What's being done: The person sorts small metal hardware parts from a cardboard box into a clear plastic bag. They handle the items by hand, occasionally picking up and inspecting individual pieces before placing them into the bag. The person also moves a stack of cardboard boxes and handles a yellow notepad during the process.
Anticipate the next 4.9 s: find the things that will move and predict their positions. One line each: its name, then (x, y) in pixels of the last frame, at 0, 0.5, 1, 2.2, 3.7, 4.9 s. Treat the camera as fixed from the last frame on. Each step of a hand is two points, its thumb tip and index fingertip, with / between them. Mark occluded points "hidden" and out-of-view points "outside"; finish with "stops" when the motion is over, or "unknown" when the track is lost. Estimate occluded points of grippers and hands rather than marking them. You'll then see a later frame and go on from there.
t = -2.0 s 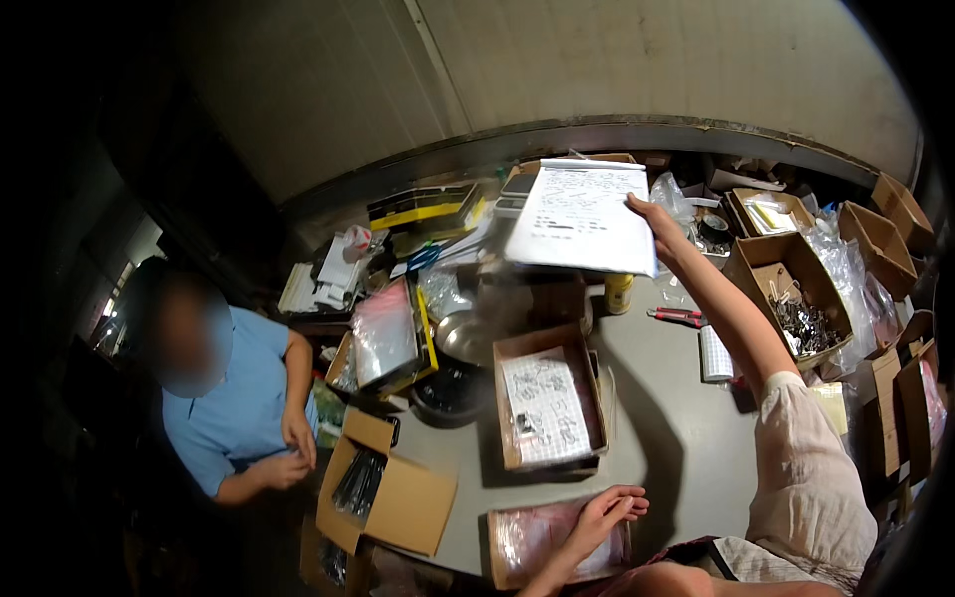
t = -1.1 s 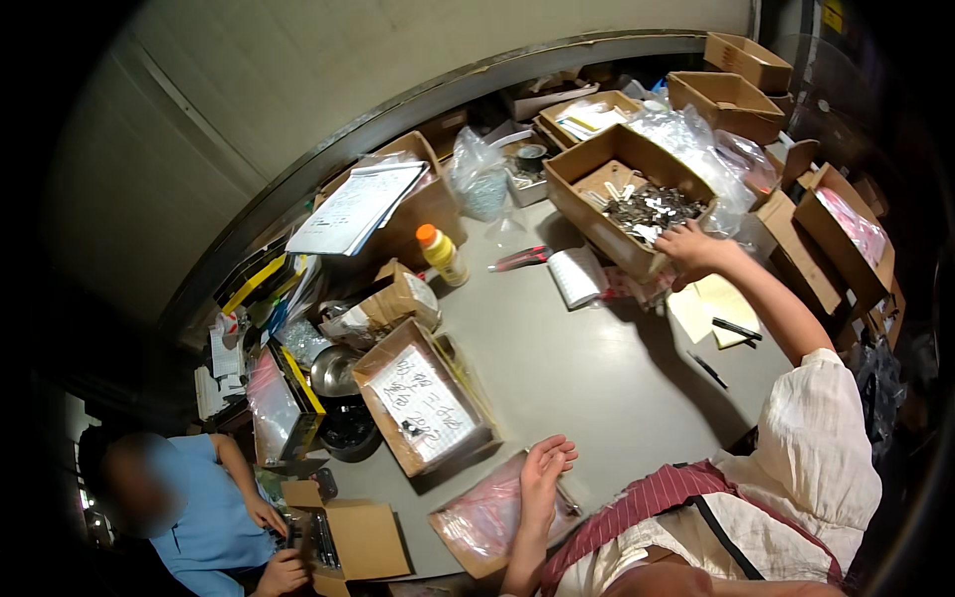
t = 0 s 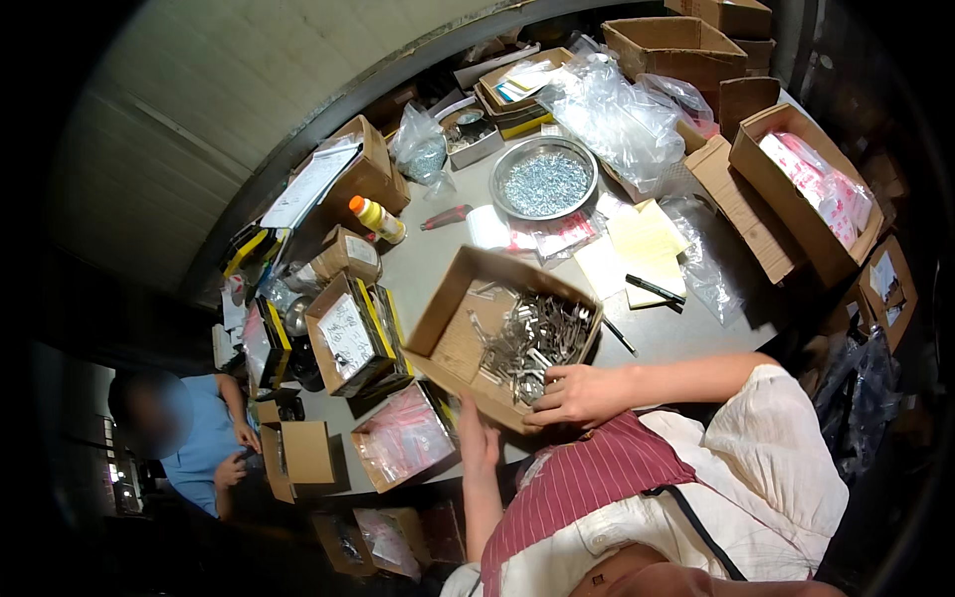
cardboard box of metal parts: (503, 337) (504, 345) (506, 378) (523, 332) stops
white label sheet: (488, 227) (488, 227) (488, 227) (484, 241) (590, 303) (578, 260)
yellow backing sheet: (648, 251) (648, 251) (648, 251) (648, 251) (674, 241) (633, 258)
bunch of small red-printed zip bags: (549, 237) (549, 237) (522, 252) (616, 219) (641, 209) (641, 209)
left hand: (461, 394)/(476, 386) (505, 432)/(490, 412) (502, 464)/(485, 450) (479, 249)/(453, 238) (548, 271)/(554, 281) (611, 271)/(609, 275)
right hand: (570, 423)/(534, 423) (592, 256)/(580, 247) (532, 259)/(527, 236) (640, 221)/(632, 198) (690, 232)/(683, 205) (637, 310)/(624, 281)

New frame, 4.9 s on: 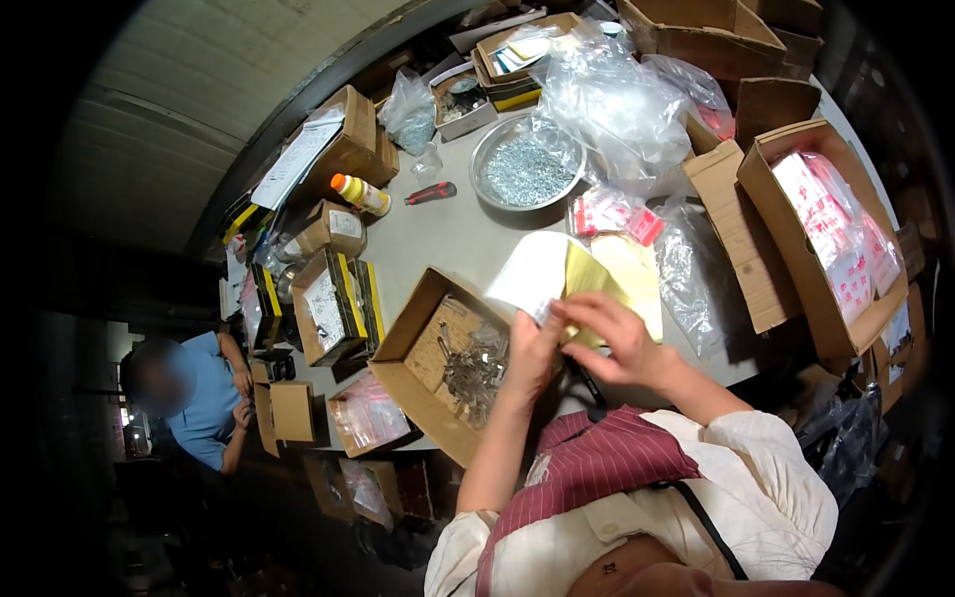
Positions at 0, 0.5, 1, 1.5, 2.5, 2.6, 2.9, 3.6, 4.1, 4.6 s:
white label sheet: (531, 275) (570, 336) (512, 326) (571, 362) (524, 321) (524, 319) (575, 320) (614, 348) stops
yellow backing sheet: (589, 284) (574, 290) (589, 325) (642, 380) (545, 286) (541, 279) (561, 264) (647, 336) stops
small yellow backing sheet: (634, 281) (634, 281) (626, 272) (578, 297) (515, 273) (510, 267) hidden hidden hidden hidden
clear plastic bag: (619, 157) (619, 157) (619, 157) (619, 157) (619, 157) (619, 157) (619, 157) (613, 142) (547, 184) (520, 247)
clear plastic bag: (694, 276) (694, 276) (694, 276) (694, 276) (694, 276) (694, 276) (694, 276) (686, 278) (691, 262) (594, 300)
left hand: (556, 299)/(564, 294) (546, 342)/(549, 319) (506, 351)/(479, 292) (544, 364)/(555, 333) (495, 339)/(488, 317) (494, 337)/(485, 315) (525, 324)/(498, 291) (637, 194)/(584, 147) (497, 228)/(483, 187) (534, 322)/(529, 267)
right hand: (582, 341)/(567, 313) (613, 296)/(603, 276) (635, 330)/(634, 309) (631, 332)/(609, 323) (599, 366)/(577, 328) (597, 362)/(578, 314) (602, 318)/(611, 279) (695, 278)/(706, 252) (715, 278)/(718, 257) (600, 256)/(577, 230)

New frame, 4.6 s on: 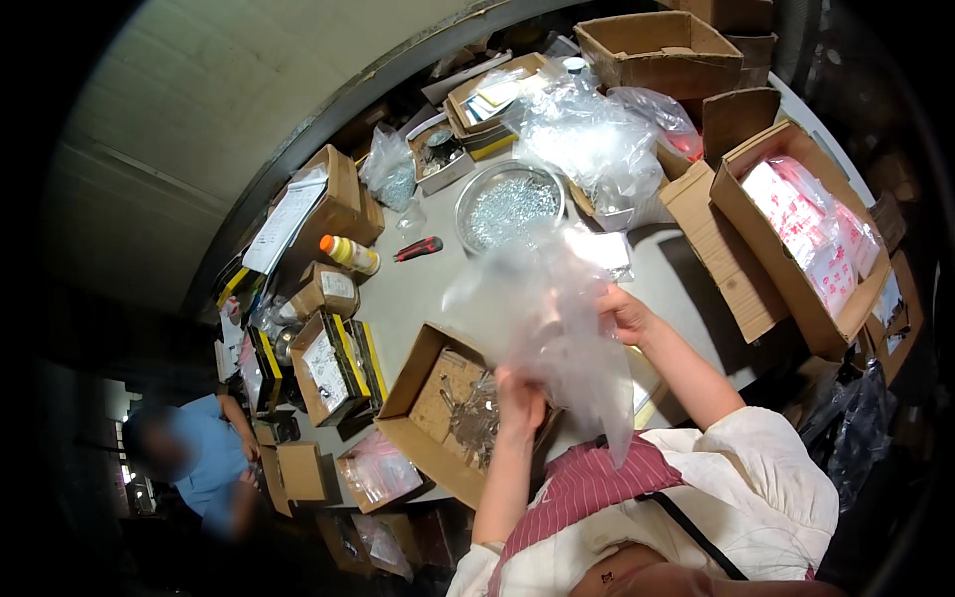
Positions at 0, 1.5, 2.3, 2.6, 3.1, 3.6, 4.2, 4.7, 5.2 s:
clear plastic bag: (510, 306) (505, 298) (509, 323) (523, 313) (520, 317) (524, 314) (525, 338) stops
clear plastic bag: hidden (571, 142) (549, 129) (486, 196) (497, 201) (477, 205) (510, 287) hidden hidden
left hand: (531, 369)/(519, 317) (475, 305)/(488, 289) (490, 322)/(490, 308) (497, 305)/(499, 294) (500, 316)/(499, 306) (496, 315)/(500, 305) (485, 319)/(504, 308) (494, 337)/(501, 328) (500, 335)/(499, 322)
right hand: (586, 298)/(560, 275) (570, 372)/(563, 355) (593, 122)/(595, 117) (557, 155)/(544, 117) (495, 247)/(482, 190) (453, 245)/(447, 226) (579, 314)/(580, 312) (550, 289)/(533, 273) (659, 174)/(649, 167)

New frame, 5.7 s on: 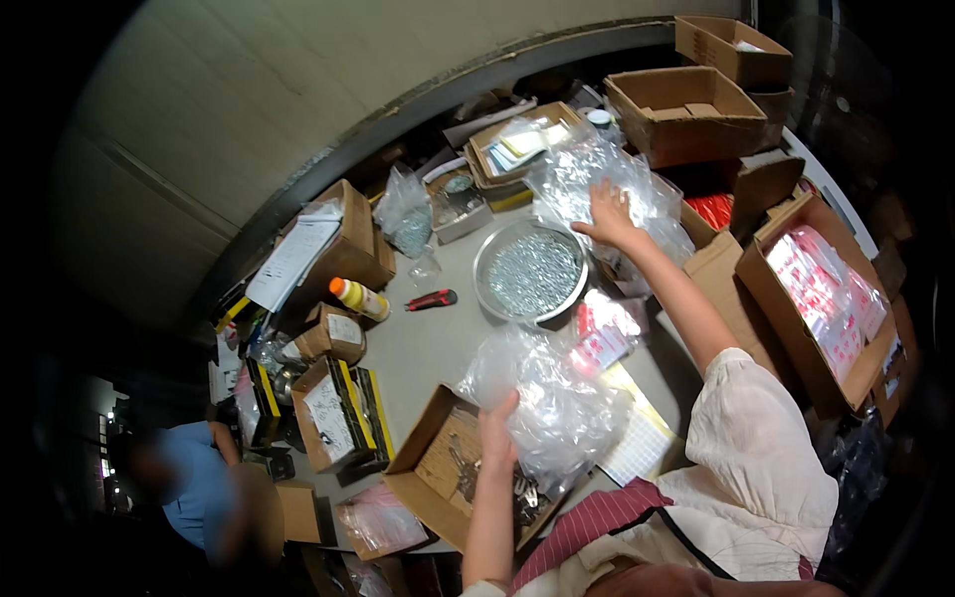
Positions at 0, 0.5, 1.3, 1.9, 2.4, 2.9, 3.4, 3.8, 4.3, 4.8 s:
clear plastic bag: (546, 403) (544, 402) (510, 387) (501, 386) (486, 391) (450, 443) outside outside outside outside
clear plastic bag: (600, 187) (592, 178) (497, 351) hidden hidden hidden hidden hidden hidden hidden
clear plastic bag: hidden hidden (579, 186) (579, 186) (547, 139) (440, 379) hidden hidden hidden hidden
left hand: (515, 395)/(506, 378) (516, 400)/(513, 387) (517, 411)/(488, 375) (486, 411)/(467, 390) (472, 425)/(457, 402) (439, 491)/(420, 470) outside outside outside outside
right hand: (578, 220)/(596, 179) (606, 190)/(619, 173) (524, 388)/(517, 312) (527, 340)/(501, 303) (590, 140)/(583, 138) (590, 456)/(539, 453) outside outside outside outside

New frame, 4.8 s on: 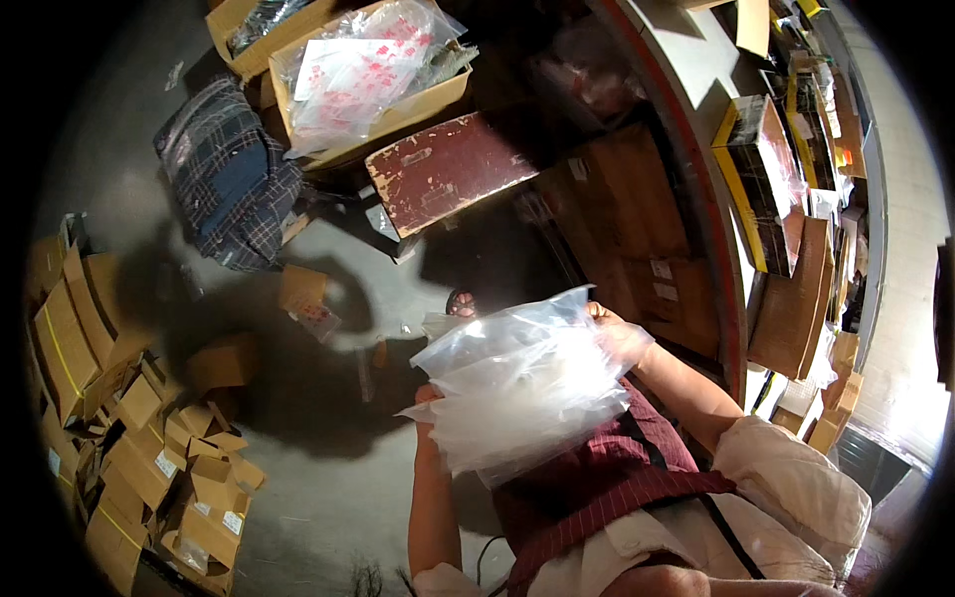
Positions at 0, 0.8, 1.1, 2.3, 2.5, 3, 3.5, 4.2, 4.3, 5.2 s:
cardboard box of metal parts: (791, 298) (791, 298) (791, 298) (791, 298) (791, 298) (792, 302) (787, 294) (762, 245) stops
clear plastic bag: (522, 384) (547, 307) (649, 272) hidden hidden hidden hidden hidden hidden hidden
left hand: (443, 387)/(445, 368) (516, 296)/(527, 279) (616, 283)/(615, 261) (570, 321)/(579, 292) (638, 336)/(639, 313) (762, 314)/(779, 268) (789, 289)/(804, 262) (786, 239)/(792, 214) stops
right hand: (573, 333)/(566, 329) (539, 354)/(544, 306) (650, 292)/(653, 281) (624, 316)/(626, 297) (647, 421)/(647, 397) (788, 395)/(798, 383) (785, 359)/(791, 340) (826, 264)/(823, 257) (818, 227)/(820, 217) (826, 275)/(825, 271)

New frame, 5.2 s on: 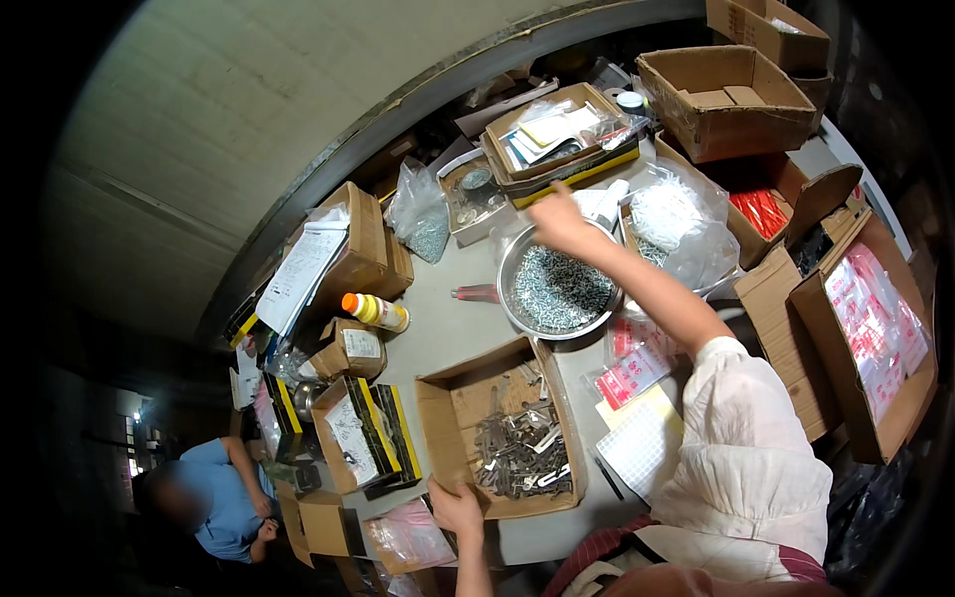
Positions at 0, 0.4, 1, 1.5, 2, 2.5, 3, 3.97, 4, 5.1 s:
white label sheet: (643, 451) (643, 451) (643, 451) (643, 451) (643, 451) (652, 459) (692, 450) (583, 59) (559, 48) (544, 130)
yellow backing sheet: (645, 413) (645, 413) (645, 413) (645, 413) (645, 413) (663, 428) (689, 418) (561, 28) (523, 22) (569, 124)
curled white label sheet: (600, 203) (585, 204) (578, 228) (573, 120) (608, 102) (608, 102) (608, 102) (608, 102) (608, 102) hidden
right hand: (542, 228)/(540, 222) (606, 215)/(606, 180) (619, 174)/(606, 171) (610, 120)/(605, 122) (632, 299)/(626, 298) (669, 463)/(696, 410) (711, 452)/(712, 426) (614, 72)/(590, 40) (598, 68)/(570, 40) (595, 133)/(607, 112)

